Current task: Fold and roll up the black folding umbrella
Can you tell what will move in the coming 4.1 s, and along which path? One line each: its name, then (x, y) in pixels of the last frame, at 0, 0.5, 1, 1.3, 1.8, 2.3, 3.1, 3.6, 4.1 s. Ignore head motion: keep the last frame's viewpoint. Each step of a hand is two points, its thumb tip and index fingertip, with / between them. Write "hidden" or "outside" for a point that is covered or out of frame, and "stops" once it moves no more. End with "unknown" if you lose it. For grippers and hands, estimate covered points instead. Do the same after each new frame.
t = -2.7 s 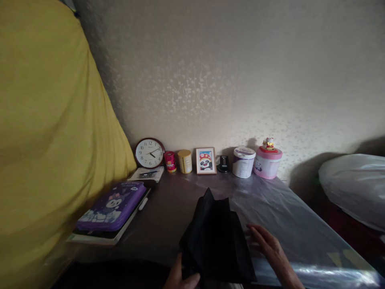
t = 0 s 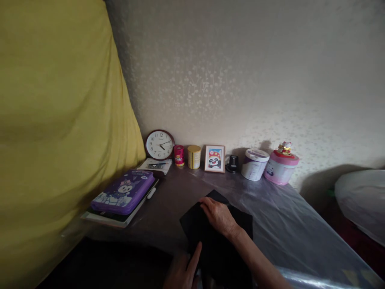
left hand: (189, 279)/(199, 244) (190, 279)/(198, 246) (193, 281)/(197, 244) (196, 282)/(195, 240) (197, 279)/(194, 243) (199, 272)/(194, 241) (198, 270)/(192, 240) (200, 267)/(195, 238) (199, 279)/(190, 243)
right hand: (203, 204)/(199, 203) (204, 220)/(200, 214) (211, 201)/(211, 207) (210, 200)/(213, 208) (231, 197)/(227, 198) (260, 240)/(250, 232) (255, 241)/(241, 240) (227, 206)/(223, 206) (202, 207)/(196, 207)

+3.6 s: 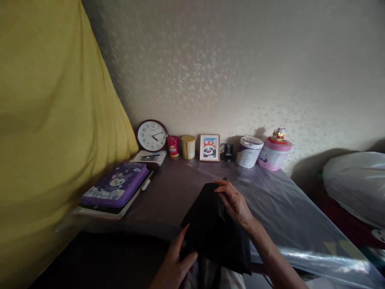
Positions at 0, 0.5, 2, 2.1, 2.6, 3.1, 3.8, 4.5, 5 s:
black folding umbrella: (217, 228) (210, 227) (212, 228) (211, 228) (211, 224) (209, 224) (209, 228) stops
left hand: (195, 251)/(190, 225) (194, 260)/(185, 229) (193, 263)/(192, 231) (193, 262)/(191, 231) (191, 255)/(188, 229) (190, 253)/(188, 228) (189, 259)/(189, 232) (190, 264)/(193, 236) (189, 263)/(193, 236)
right hand: (221, 194)/(216, 194) (196, 195)/(191, 196) (201, 197)/(198, 197) (208, 190)/(204, 190) (243, 208)/(237, 204) (240, 223)/(233, 224) (205, 193)/(200, 193) (193, 196)/(190, 198) (208, 202)/(204, 198)

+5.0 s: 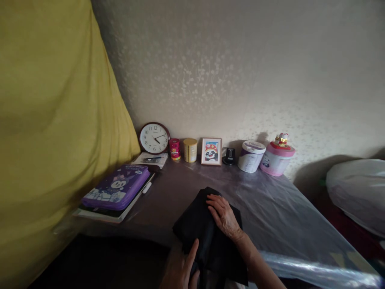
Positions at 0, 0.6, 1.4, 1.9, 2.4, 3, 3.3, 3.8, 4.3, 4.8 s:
black folding umbrella: (211, 234) (211, 235) (210, 228) (210, 227) (210, 226) (207, 228) stops
left hand: (190, 271)/(194, 242) (189, 272)/(192, 241) (189, 260)/(191, 235) (189, 259)/(191, 234) unknown
right hand: (211, 207)/(206, 203) (210, 196)/(206, 195) (243, 223)/(236, 217) (244, 230)/(233, 224) (228, 209)/(222, 208) (197, 201)/(192, 202) (194, 202)/(190, 203) (201, 207)/(197, 207) (203, 197)/(199, 195) (238, 208)/(231, 205)

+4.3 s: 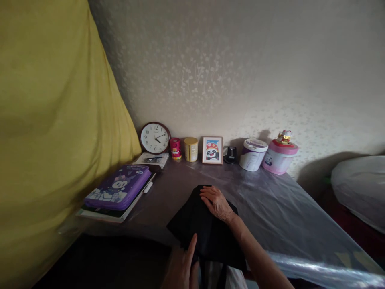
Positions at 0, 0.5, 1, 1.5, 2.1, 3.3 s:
left hand: (192, 261)/(194, 237) (192, 260)/(193, 236) (191, 260)/(193, 236) (192, 261)/(193, 237) (191, 262)/(193, 239) (189, 268)/(201, 240)
right hand: (204, 196)/(200, 194) (239, 207)/(232, 204) (243, 223)/(234, 217) (236, 220)/(228, 217) (203, 203)/(197, 203) (195, 204)/(191, 204)

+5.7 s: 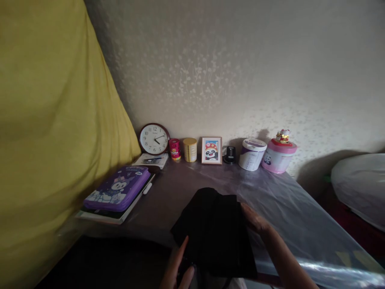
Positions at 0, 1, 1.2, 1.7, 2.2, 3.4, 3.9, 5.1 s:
left hand: (189, 262)/(188, 237) (190, 266)/(189, 239) (190, 270)/(189, 239) (192, 275)/(189, 237) (192, 275)/(196, 243) (191, 270)/(194, 239) (188, 265)/(189, 237) (188, 271)/(190, 238)

